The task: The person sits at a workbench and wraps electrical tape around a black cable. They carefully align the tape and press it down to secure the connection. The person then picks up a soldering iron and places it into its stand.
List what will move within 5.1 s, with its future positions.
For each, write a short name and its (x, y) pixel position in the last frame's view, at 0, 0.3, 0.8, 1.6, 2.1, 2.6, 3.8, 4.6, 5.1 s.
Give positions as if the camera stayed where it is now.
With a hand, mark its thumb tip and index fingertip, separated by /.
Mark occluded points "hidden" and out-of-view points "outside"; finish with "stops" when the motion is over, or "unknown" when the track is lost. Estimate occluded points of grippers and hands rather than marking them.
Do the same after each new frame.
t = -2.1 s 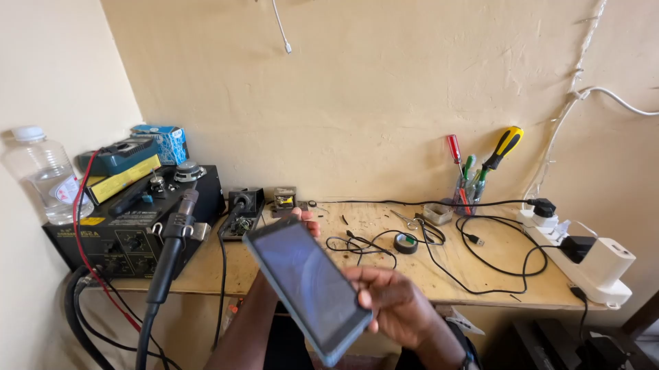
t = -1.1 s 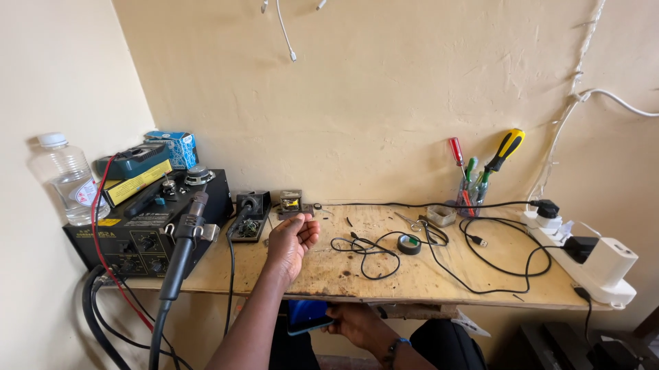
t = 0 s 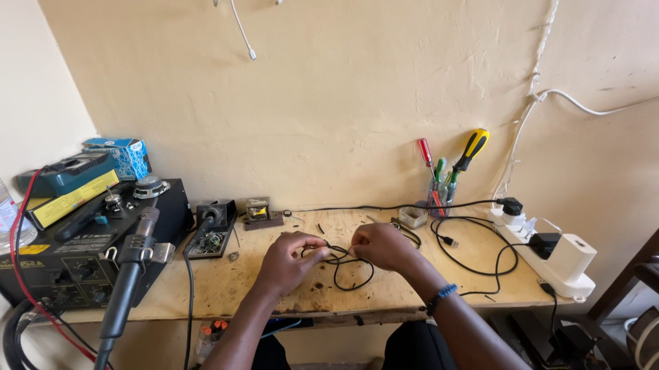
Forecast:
black charging cable: (340, 257) (338, 249) (334, 223) (314, 225) (323, 228) (334, 239) (323, 244) (323, 247) (332, 240)
roll of black electrical tape: (382, 252) (382, 252) (382, 252) (346, 231) (334, 202) (328, 205) (319, 218) stops
left hand: (325, 250)/(324, 242) (323, 248)/(324, 244) (324, 188)/(323, 182) (301, 214)/(304, 218) (326, 235)/(325, 227) (329, 216)/(326, 209) (312, 227)/(321, 218) stops
right hand: (356, 250)/(353, 248) (344, 220)/(339, 211) (329, 166)/(325, 157) (359, 235)/(353, 228) (342, 213)/(342, 209) (334, 219)/(326, 214) (332, 220)/(329, 213) (335, 223)/(332, 226) (349, 214)/(346, 212)

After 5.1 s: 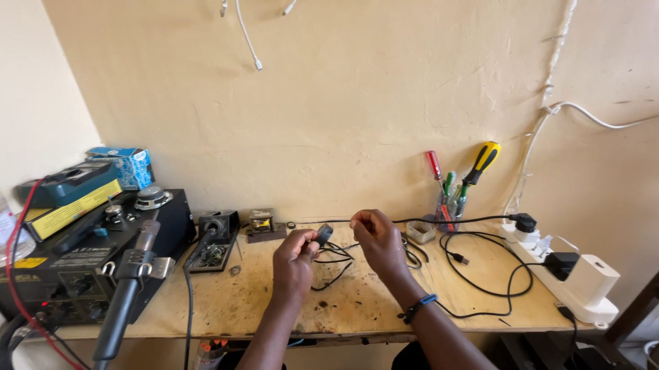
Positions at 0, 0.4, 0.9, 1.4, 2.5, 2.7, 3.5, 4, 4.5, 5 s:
black charging cable: (336, 255) (334, 262) (332, 264) (333, 267) (334, 246) (337, 247) (325, 249) (322, 244) (342, 238) (325, 251)
roll of black electrical tape: (323, 234) (329, 240) (324, 229) (337, 236) (364, 242) (373, 239) (357, 254) (360, 245) (366, 216) (347, 264)
left hand: (318, 242)/(322, 236) (323, 244)/(326, 240) (322, 243)/(326, 235) (321, 240)/(320, 230) (347, 265)/(346, 261) (347, 272)/(345, 257) (315, 245)/(312, 246) (311, 233)/(318, 228) (333, 223)/(335, 217) (315, 234)/(316, 241)
right hand: (353, 229)/(350, 226) (340, 232)/(339, 233) (331, 238)/(328, 216) (328, 249)/(333, 224) (350, 235)/(350, 235) (358, 226)/(363, 228) (344, 238)/(330, 235) (344, 229)/(336, 228) (348, 205)/(345, 199) (336, 270)/(337, 269)

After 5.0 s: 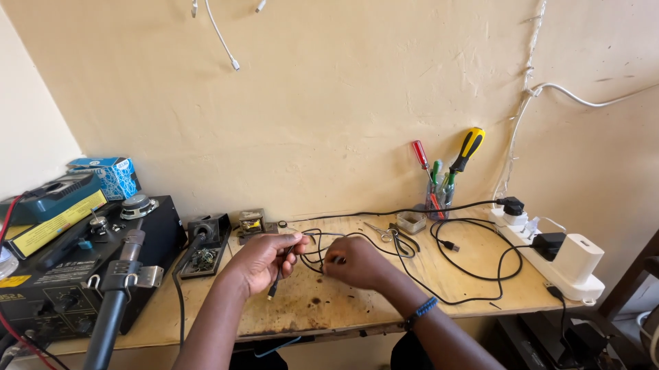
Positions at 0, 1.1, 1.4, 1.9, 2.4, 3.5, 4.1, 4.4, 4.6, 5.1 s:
black charging cable: (315, 251) (321, 236) (323, 235) (324, 235) (324, 235) (327, 234) (312, 221) (328, 258) (330, 241) (323, 239)
roll of black electrical tape: (339, 262) (346, 266) (339, 260) (337, 265) (337, 264) (330, 267) (322, 236) (325, 240) (320, 238) (319, 251)
left hand: (303, 234)/(305, 241) (312, 248)/(319, 248) (312, 249)/(316, 241) (317, 247)/(318, 247) (311, 255)/(317, 245) (314, 254)/(321, 252) (323, 258)/(326, 263) (319, 248)/(318, 253) (315, 249)/(315, 252) (314, 247)/(308, 251)
right hand: (328, 269)/(329, 267) (328, 253)/(331, 258) (325, 246)/(325, 250) (320, 255)/(320, 255) (321, 251)/(324, 254) (317, 250)/(314, 262) (330, 223)/(329, 240) (339, 245)/(337, 239) (337, 248)/(329, 239) (333, 239)/(329, 236)

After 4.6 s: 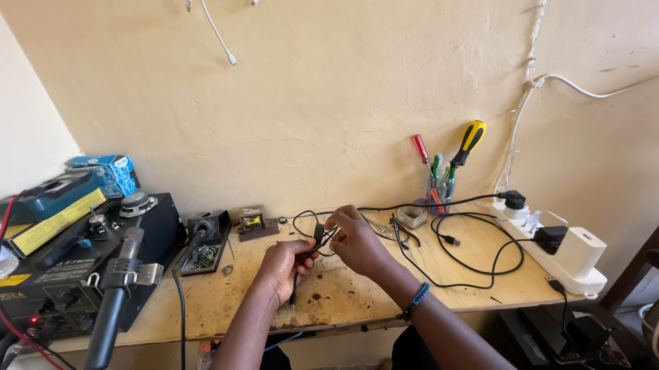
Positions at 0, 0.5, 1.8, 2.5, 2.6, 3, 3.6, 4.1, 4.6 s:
black charging cable: (329, 236) (322, 235) (330, 230) (342, 223) (343, 221) (332, 228) (336, 230) (338, 227) (341, 222)
roll of black electrical tape: (319, 233) (318, 246) (333, 254) (317, 236) (316, 229) (312, 236) (321, 247) (326, 260) (334, 255)
left hand: (314, 244)/(314, 248) (313, 243)/(307, 247) (313, 247)/(314, 243) (320, 253)/(317, 249) (320, 251)/(316, 249) (308, 245)/(316, 249) (314, 248)/(314, 257) (316, 242)/(320, 235) (319, 239)/(325, 239)
right hand: (336, 243)/(328, 235) (332, 235)/(328, 231) (328, 233)/(326, 246) (327, 222)/(322, 247) (329, 224)/(323, 245) (322, 253)/(322, 253) (319, 258)/(314, 243) (320, 252)/(312, 241) (328, 239)/(328, 245)

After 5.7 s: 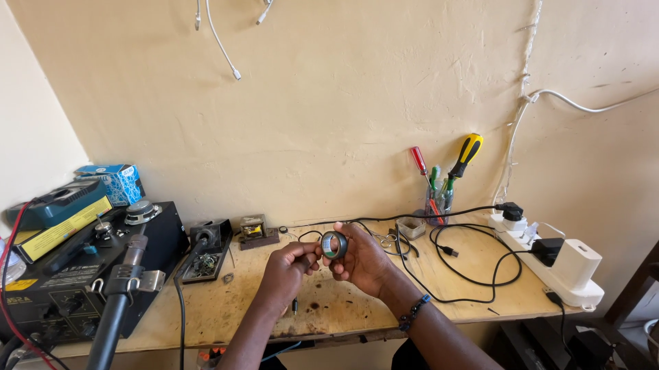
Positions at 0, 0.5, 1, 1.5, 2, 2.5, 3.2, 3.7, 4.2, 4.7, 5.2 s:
black charging cable: (317, 235) (336, 232) (331, 231) (332, 234) (337, 233) (346, 227) (329, 233) (337, 228) (327, 233) (339, 227) (324, 241)
roll of black electrical tape: (334, 245) (322, 238) (319, 254) (323, 255) (333, 265) (334, 253) (315, 232) (327, 245) (334, 263) (318, 246) (301, 240)
left hand: (314, 256)/(324, 248) (324, 257)/(322, 249) (306, 250)/(317, 257) (314, 253)/(315, 265) (315, 246)/(320, 246) (317, 244)/(321, 249) (314, 247)/(318, 255) (315, 248)/(314, 254) (310, 238)/(316, 241) (308, 248)/(318, 243) (314, 250)/(315, 253)
right hand: (335, 225)/(323, 250) (337, 220)/(325, 247) (324, 261)/(323, 246) (318, 267)/(314, 250) (322, 255)/(320, 255) (329, 227)/(326, 246) (324, 244)/(327, 245) (320, 262)/(322, 235) (319, 250)/(318, 247) (324, 232)/(315, 248) (328, 243)/(325, 245)

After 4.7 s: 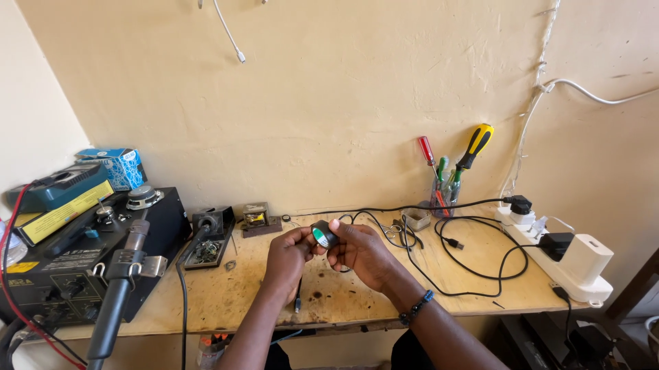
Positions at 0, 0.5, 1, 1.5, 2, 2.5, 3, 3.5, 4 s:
black charging cable: (346, 217) (330, 230) (328, 232) (328, 227) (337, 223) (338, 222) (334, 220) (330, 219) (327, 219)
roll of black electrical tape: (324, 235) (306, 228) (316, 234) (320, 242) (324, 246) (327, 253) (326, 257) stops
left hand: (314, 237)/(324, 232) (320, 239)/(321, 242) (317, 243)/(324, 250) (319, 248)/(320, 251) (321, 239)/(312, 248) (319, 236)/(325, 231) (317, 235)/(319, 234) (320, 229)/(318, 234) (315, 228)/(313, 234)
right hand: (331, 222)/(321, 237) (334, 233)/(331, 234) (331, 237)/(330, 230) (321, 257)/(314, 228) (324, 255)/(317, 234) (329, 245)/(315, 237) (320, 246)/(310, 245) (316, 244)/(313, 241) (314, 246)/(311, 242)

